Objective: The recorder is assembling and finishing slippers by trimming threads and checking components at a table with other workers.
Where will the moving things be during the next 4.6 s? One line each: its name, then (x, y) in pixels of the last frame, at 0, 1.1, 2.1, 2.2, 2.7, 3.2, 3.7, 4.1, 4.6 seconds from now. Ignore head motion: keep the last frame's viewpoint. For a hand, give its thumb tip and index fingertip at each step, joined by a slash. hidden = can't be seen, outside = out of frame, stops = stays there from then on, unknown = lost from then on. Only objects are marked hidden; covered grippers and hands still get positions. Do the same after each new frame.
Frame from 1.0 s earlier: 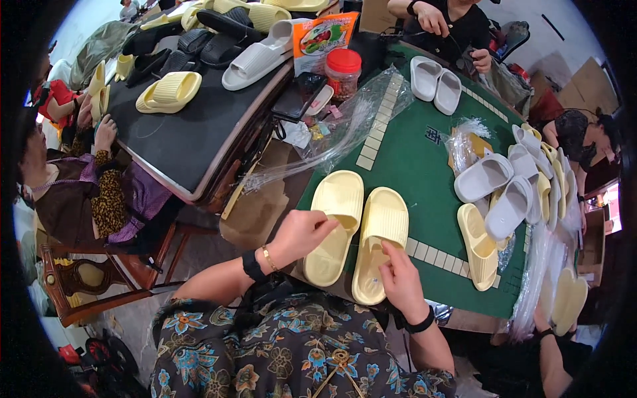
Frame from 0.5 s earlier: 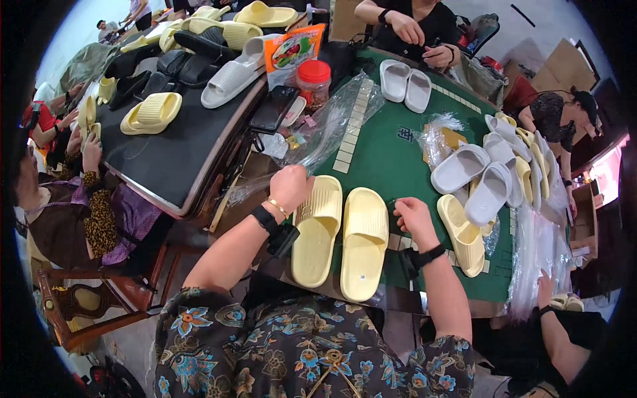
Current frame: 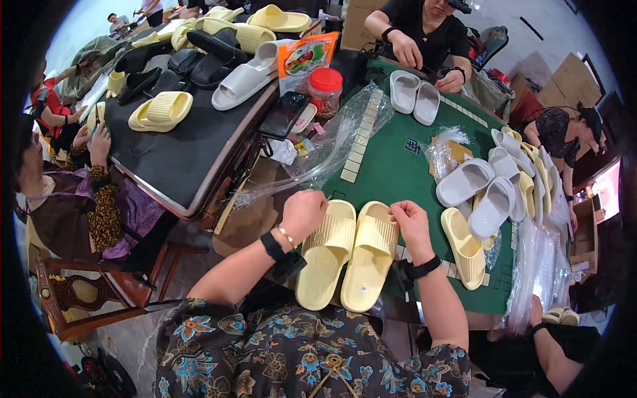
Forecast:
pale yellow ribbed slipper: (325, 255) (324, 262) (323, 260) (323, 261) (320, 261) (307, 262) (321, 252) (472, 197) (513, 259)
pale yellow ribbed slipper: (369, 256) (362, 256) (361, 251) (360, 251) (358, 250) (343, 259) (363, 256) (521, 213) (518, 192)
pale yellow ribbed slipper: (159, 108) (159, 108) (159, 108) (159, 108) (159, 108) (159, 108) (168, 108) (163, 108) (267, 145)
pale yellow ribbed slipper: (163, 117) (163, 117) (163, 117) (163, 117) (163, 117) (163, 117) (173, 115) (164, 116) (273, 100)
left hand: (323, 203)/(321, 205) (354, 219)/(355, 218) (356, 221)/(355, 219) (356, 221)/(355, 220) (356, 223)/(356, 221) (355, 222)/(354, 219) (161, 121)/(150, 112) (162, 120)/(148, 111) (244, 193)/(224, 131)
right hand: (393, 207)/(391, 209) (368, 219)/(370, 216) (369, 222)/(370, 218) (369, 222)/(370, 218) (368, 225)/(368, 221) (370, 223)/(370, 218) (381, 253)/(385, 224) (522, 207)/(538, 193) (439, 217)/(440, 200)

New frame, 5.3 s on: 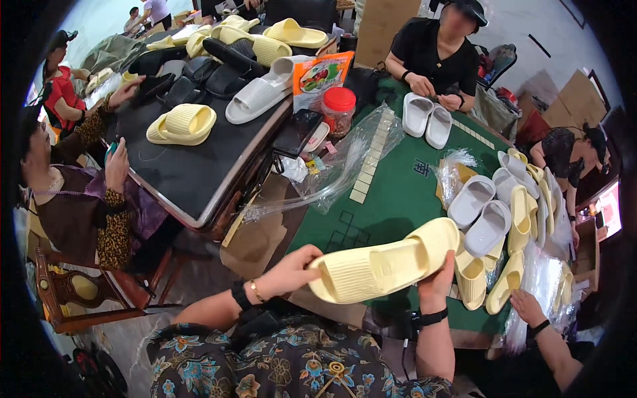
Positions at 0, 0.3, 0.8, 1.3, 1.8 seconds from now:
pale yellow ribbed slipper: (366, 274) (322, 259) (347, 234) (351, 256) (351, 255)
pale yellow ribbed slipper: (410, 257) (428, 267) (402, 256) (387, 263) (387, 262)
left hand: (319, 273)/(322, 261) (297, 231)/(304, 222) (342, 251)/(340, 219) (334, 254)/(346, 234) (285, 200)/(286, 199)
right hand: (454, 251)/(441, 238) (465, 246)/(449, 237) (410, 269)/(424, 248) (402, 277)/(412, 258) (403, 281)/(412, 264)

